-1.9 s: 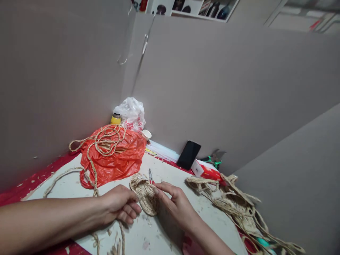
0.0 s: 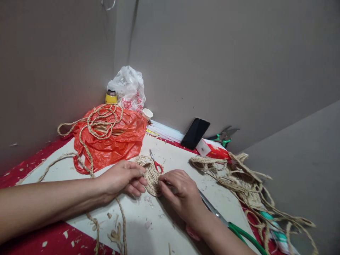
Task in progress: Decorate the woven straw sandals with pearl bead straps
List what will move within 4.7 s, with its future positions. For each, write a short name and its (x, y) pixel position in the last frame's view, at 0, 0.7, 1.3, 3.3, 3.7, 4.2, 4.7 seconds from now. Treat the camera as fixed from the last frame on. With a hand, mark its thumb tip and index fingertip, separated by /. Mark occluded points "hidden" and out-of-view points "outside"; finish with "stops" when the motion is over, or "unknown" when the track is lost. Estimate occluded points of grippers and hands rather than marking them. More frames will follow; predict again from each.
woven straw sandal with pearl beads: (149, 174) (149, 174) (157, 166) (163, 157) (165, 162) (169, 166) (167, 163)
left hand: (147, 173)/(147, 176) (150, 179)/(146, 179) (164, 178)/(162, 167) (160, 164)/(162, 156) (161, 171)/(163, 165) (162, 176)/(164, 168) (155, 173)/(159, 172)
right hand: (161, 182)/(158, 184) (160, 179)/(159, 184) (168, 184)/(165, 188) (209, 189)/(203, 179) (182, 194)/(182, 182) (189, 198)/(181, 189) unknown

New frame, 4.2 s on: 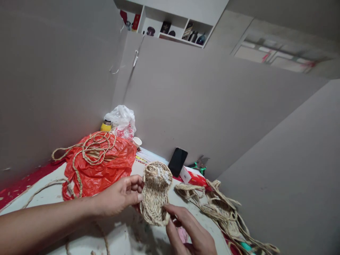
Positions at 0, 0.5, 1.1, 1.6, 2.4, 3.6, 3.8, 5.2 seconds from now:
woven straw sandal with pearl beads: (156, 193) (155, 189) (155, 181) (153, 182) (146, 187) (148, 195) stops
left hand: (149, 198)/(151, 192) (144, 196)/(147, 195) (141, 196)/(146, 194) (140, 198)/(145, 189) (139, 204)/(140, 192) (134, 214)/(141, 210) stops

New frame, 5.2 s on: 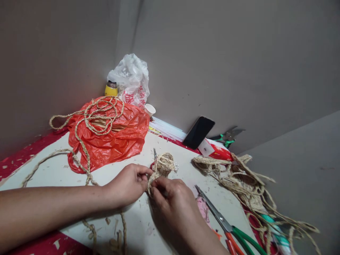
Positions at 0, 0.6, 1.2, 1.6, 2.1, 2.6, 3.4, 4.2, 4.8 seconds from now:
woven straw sandal with pearl beads: (162, 170) (162, 168) (174, 168) (179, 167) (183, 170) (173, 196) (159, 216) (158, 211) (162, 217)
left hand: (149, 186)/(156, 183) (148, 186)/(157, 180) (164, 176)/(161, 170) (166, 173)/(163, 168) (164, 177)/(174, 164) (161, 180)/(163, 178) (159, 201)/(163, 197) (158, 200)/(165, 192) (158, 193)/(162, 196)
right hand: (156, 187)/(154, 196) (156, 187)/(153, 194) (162, 181)/(162, 186) (164, 175)/(168, 179) (167, 179)/(162, 186) (189, 198)/(181, 182) (170, 194)/(171, 201) (172, 193)/(171, 200) (171, 196)/(170, 200)

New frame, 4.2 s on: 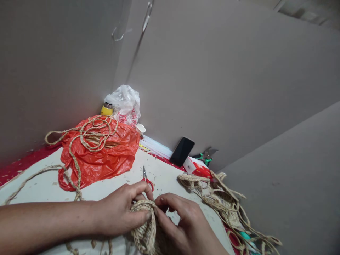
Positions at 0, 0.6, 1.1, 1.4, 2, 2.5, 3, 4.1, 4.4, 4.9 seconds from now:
woven straw sandal with pearl beads: (144, 227) (148, 231) (151, 231) (148, 228) (147, 225) (150, 237) (157, 211) (156, 193) (151, 192) (141, 172)
left hand: (145, 215)/(152, 207) (145, 208)/(149, 210) (147, 207)/(153, 209) (147, 207)/(150, 214) (145, 211)/(150, 205) (146, 219)/(152, 220) (150, 186)/(145, 178) unknown
right hand: (158, 208)/(156, 215) (157, 211)/(155, 215) (155, 206)/(152, 206) (152, 206)/(152, 204) (158, 208)/(156, 206) (159, 222)/(156, 206) (171, 180)/(164, 185) (159, 193)/(158, 193) (155, 193)/(150, 183) (151, 210)/(142, 197)

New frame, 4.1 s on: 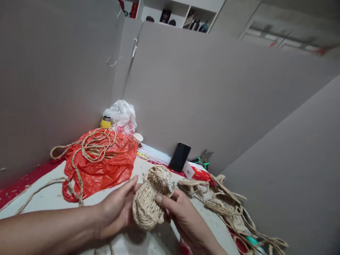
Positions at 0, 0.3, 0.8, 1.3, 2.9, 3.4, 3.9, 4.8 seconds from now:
woven straw sandal with pearl beads: (152, 196) (148, 195) (138, 178) (139, 178) (145, 183) (146, 185) (149, 182) (145, 179)
right hand: (155, 195)/(155, 196) (151, 195)/(147, 188) (148, 211)/(139, 198) (157, 210)/(153, 194) (147, 211)/(142, 207) (142, 211)/(139, 215) (143, 214)/(141, 211) (145, 207)/(145, 211)

